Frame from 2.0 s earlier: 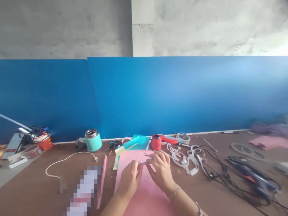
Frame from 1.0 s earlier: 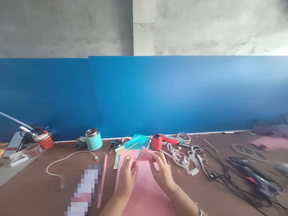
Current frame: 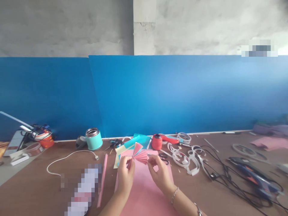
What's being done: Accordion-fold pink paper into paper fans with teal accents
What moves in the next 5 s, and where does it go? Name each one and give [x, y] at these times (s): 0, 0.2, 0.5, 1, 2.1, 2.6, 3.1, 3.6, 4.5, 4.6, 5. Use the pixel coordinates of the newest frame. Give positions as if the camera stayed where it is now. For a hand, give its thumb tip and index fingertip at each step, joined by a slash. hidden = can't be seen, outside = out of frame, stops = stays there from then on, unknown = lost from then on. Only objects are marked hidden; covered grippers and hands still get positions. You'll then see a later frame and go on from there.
pleated pink paper with teal edges: [136, 152] [134, 151] [136, 151] [139, 154] [141, 155] [136, 152] [136, 152] [136, 152] [138, 162] [138, 160] [142, 164]
plain pink pleated paper strip: [142, 158] [141, 158] [141, 162] [143, 164] [146, 164] [141, 163] [141, 163] [143, 162] [148, 168] [151, 167] [156, 166]
left hand: [133, 159]/[134, 161] [132, 159]/[132, 160] [132, 159]/[133, 160] [134, 161]/[136, 162] [135, 162]/[138, 162] [132, 159]/[132, 160] [134, 158]/[134, 157] [136, 157]/[136, 155] [141, 160]/[141, 162] [140, 159]/[141, 164] [145, 164]/[145, 163]
right hand: [150, 163]/[148, 161] [149, 165]/[146, 166] [148, 165]/[147, 154] [148, 166]/[146, 151] [151, 156]/[151, 161] [145, 162]/[146, 169] [145, 160]/[146, 169] [150, 156]/[147, 160] [151, 158]/[148, 160] [151, 159]/[150, 162] [148, 159]/[153, 166]

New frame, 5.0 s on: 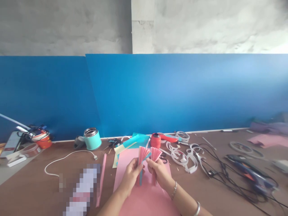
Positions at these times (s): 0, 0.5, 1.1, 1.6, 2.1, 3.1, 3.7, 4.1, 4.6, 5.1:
plain pink pleated paper strip: [154, 165] [156, 166] [156, 166] [156, 166] [151, 166] [146, 166] stops
left hand: [144, 163]/[144, 162] [147, 166]/[146, 164] [146, 166]/[145, 163] [145, 164]/[144, 162] [142, 162]/[142, 159] [143, 162]/[144, 157] [143, 162]/[144, 157] [142, 160]/[141, 155] [145, 163]/[146, 159] [149, 166]/[149, 159]
right hand: [147, 158]/[152, 165] [148, 157]/[152, 164] [147, 157]/[152, 165] [148, 157]/[152, 163] [149, 160]/[147, 160] [145, 159]/[145, 160] [146, 159]/[146, 160] [146, 159]/[148, 161] [145, 160]/[145, 161] [145, 160]/[145, 161]

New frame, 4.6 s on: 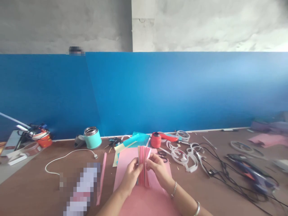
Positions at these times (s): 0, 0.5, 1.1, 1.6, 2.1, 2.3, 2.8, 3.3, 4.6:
pleated pink paper with teal edges: [142, 165] [143, 164] [139, 161] [138, 159] [136, 156] [135, 156] [133, 157] [132, 157] [132, 159]
plain pink pleated paper strip: [146, 166] [146, 164] [145, 160] [145, 159] [144, 158] [144, 158] [142, 155] hidden [144, 157]
left hand: [145, 162]/[147, 158] [149, 165]/[150, 158] [144, 162]/[146, 158] [142, 160]/[145, 157] [141, 159]/[145, 160] [141, 160]/[142, 158] [140, 159]/[140, 160] [140, 159]/[138, 157] [136, 156]/[136, 153]
right hand: [145, 159]/[146, 160] [145, 159]/[145, 160] [146, 159]/[147, 163] [145, 161]/[144, 164] [148, 158]/[145, 165] [147, 158]/[148, 168] [145, 158]/[143, 167] unknown

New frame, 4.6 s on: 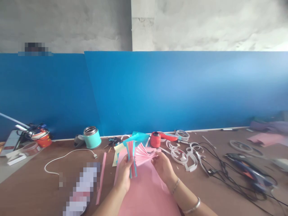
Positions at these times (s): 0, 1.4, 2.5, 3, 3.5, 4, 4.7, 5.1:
pleated pink paper with teal edges: [132, 159] [141, 159] [142, 163] [142, 163] [143, 159] [141, 160] [144, 163] [143, 163]
plain pink pleated paper strip: [144, 156] [158, 172] [157, 174] [157, 173] [158, 175] [154, 170] stops
left hand: [135, 156]/[135, 153] [130, 152]/[129, 150] [140, 160]/[138, 155] [141, 159]/[141, 154] [148, 166]/[148, 158] [145, 163]/[147, 159] [143, 160]/[146, 162] [144, 162]/[141, 162]
right hand: [156, 152]/[156, 153] [154, 152]/[158, 159] [148, 155]/[151, 158] [147, 157]/[149, 161] [145, 160]/[148, 161] [152, 154]/[150, 157] [146, 158]/[150, 161] [146, 160]/[151, 163]

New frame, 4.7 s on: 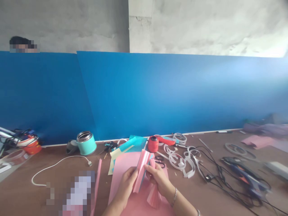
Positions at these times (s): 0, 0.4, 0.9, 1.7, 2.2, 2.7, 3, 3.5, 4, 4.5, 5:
pleated pink paper with teal edges: [141, 170] [140, 171] [137, 172] [137, 164] [139, 164] [140, 173] [136, 174] [136, 175] [135, 172] stops
plain pink pleated paper strip: [154, 186] [154, 188] [154, 188] [160, 182] [166, 177] [165, 171] [164, 167] stops
left hand: [141, 168]/[143, 170] [142, 171]/[138, 170] [139, 169]/[137, 160] [127, 161]/[125, 156] [121, 162]/[119, 163] [121, 177]/[131, 169] [121, 179]/[131, 171] [125, 201]/[125, 193] [116, 191]/[119, 195] [116, 184]/[115, 191] [116, 185]/[114, 191]
right hand: [144, 165]/[148, 168] [144, 168]/[148, 170] [145, 163]/[148, 167] [153, 162]/[155, 162] [159, 162]/[160, 159] [158, 165]/[152, 150] [149, 195]/[141, 183] [160, 191]/[145, 180] [159, 181]/[153, 183] [159, 175]/[162, 183] [160, 177]/[162, 181]

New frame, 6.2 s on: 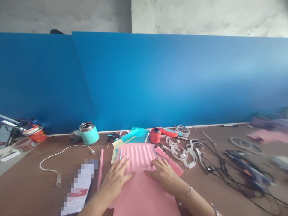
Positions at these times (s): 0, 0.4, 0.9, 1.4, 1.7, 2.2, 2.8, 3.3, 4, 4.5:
left hand: [120, 175]/[136, 173] [116, 181]/[126, 179] [122, 176]/[124, 182] [122, 175]/[121, 181] [122, 175]/[120, 180] [122, 174]/[120, 179] [123, 175]/[119, 179] [121, 174]/[125, 171] [117, 180]/[133, 177] [108, 187]/[123, 179]
right hand: [155, 173]/[143, 172] [162, 173]/[156, 175] [159, 172]/[158, 175] [157, 166]/[160, 174] [158, 166]/[161, 173] [158, 166]/[162, 173] [157, 168]/[163, 172] [158, 167]/[161, 170] [159, 172]/[148, 174] [165, 173]/[159, 176]

